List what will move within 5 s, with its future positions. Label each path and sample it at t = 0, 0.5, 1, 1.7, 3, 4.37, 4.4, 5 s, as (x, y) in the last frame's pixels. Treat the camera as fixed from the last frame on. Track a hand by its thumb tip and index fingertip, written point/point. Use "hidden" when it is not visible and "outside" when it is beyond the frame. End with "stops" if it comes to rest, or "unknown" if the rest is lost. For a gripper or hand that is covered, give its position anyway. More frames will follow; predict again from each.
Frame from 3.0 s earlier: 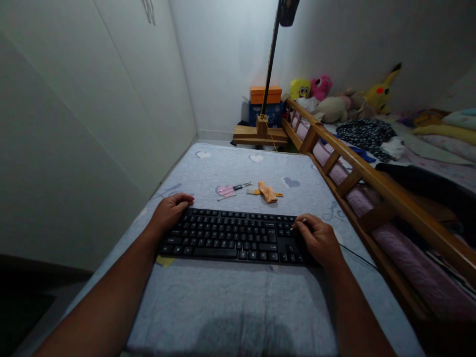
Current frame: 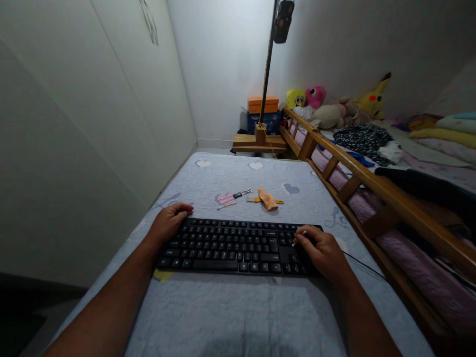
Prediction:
cotton swab: (299, 237) (300, 237) (299, 232) (296, 225) (298, 228) (297, 230) (296, 230) (293, 232)
right hand: (298, 235)/(295, 242) (299, 234)/(297, 241) (299, 230)/(296, 235) (293, 224)/(292, 230) (296, 227)/(295, 234) (295, 229)/(293, 235) stops

